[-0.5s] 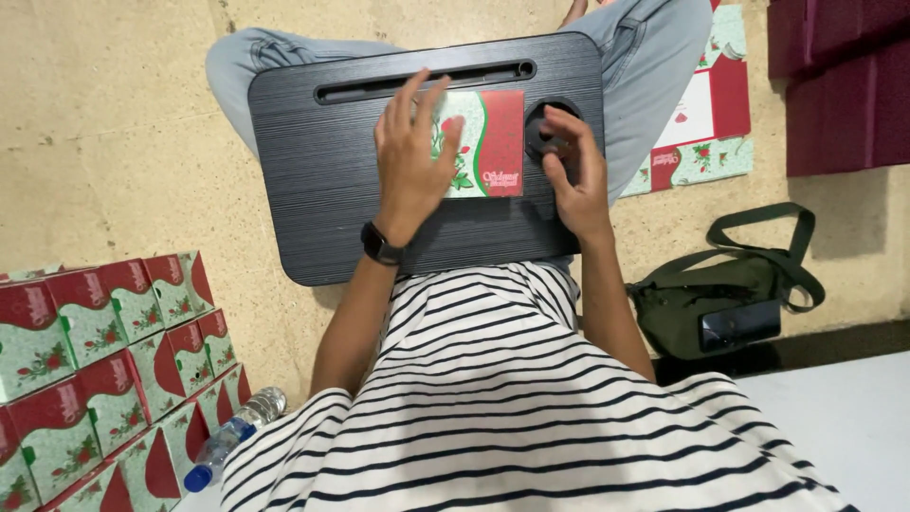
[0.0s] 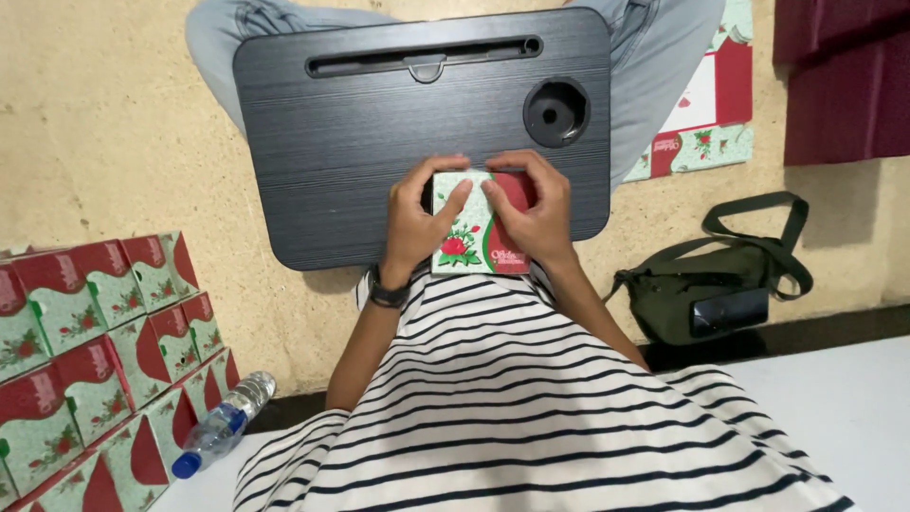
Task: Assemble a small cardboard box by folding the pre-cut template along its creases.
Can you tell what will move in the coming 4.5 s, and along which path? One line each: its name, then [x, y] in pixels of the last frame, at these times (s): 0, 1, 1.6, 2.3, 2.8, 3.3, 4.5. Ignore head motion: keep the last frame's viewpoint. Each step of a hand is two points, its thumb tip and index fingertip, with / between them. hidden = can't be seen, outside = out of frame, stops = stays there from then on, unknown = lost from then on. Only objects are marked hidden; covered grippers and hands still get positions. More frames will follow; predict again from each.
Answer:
red and green floral cardboard box: [481, 223] [482, 228] [484, 229] [467, 202] [491, 212] [518, 233] [505, 243]
left hand: [474, 184]/[469, 165] [450, 202]/[452, 202] [445, 232]/[431, 167] [394, 190]/[394, 166] [432, 218]/[422, 204] [456, 273]/[475, 231] [463, 224]/[446, 260]
right hand: [481, 183]/[488, 166] [509, 190]/[507, 190] [515, 215]/[515, 211] [519, 190]/[510, 155] [542, 182]/[505, 156] [561, 196]/[524, 169] [558, 203]/[541, 197]

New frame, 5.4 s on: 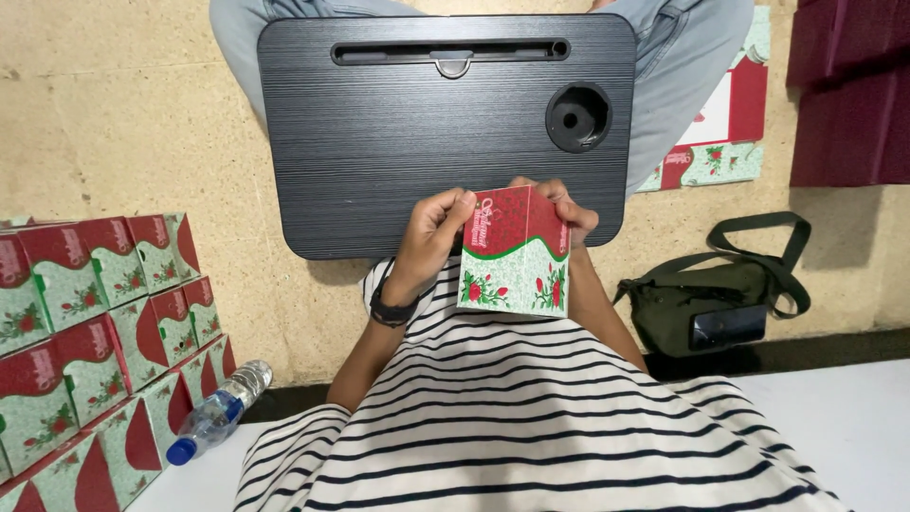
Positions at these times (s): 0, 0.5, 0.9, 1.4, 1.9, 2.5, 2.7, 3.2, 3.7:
red and green floral cardboard box: [515, 250] [515, 229] [512, 226] [512, 219] [510, 217] [492, 243] [492, 241] [439, 165] [463, 166]
left hand: [474, 195]/[469, 231] [473, 225]/[441, 259] [467, 220]/[447, 262] [457, 209]/[434, 257] [451, 206]/[436, 252] [469, 314]/[469, 181] [467, 306]/[467, 180] [479, 200]/[407, 143] [460, 206]/[450, 182]
right hand: [561, 213]/[537, 213] [571, 195]/[554, 180] [566, 189]/[554, 185] [569, 185]/[561, 186] [567, 184]/[557, 190] [530, 193]/[500, 188] [542, 175]/[493, 178] [495, 227]/[485, 166] [500, 181]/[500, 171]

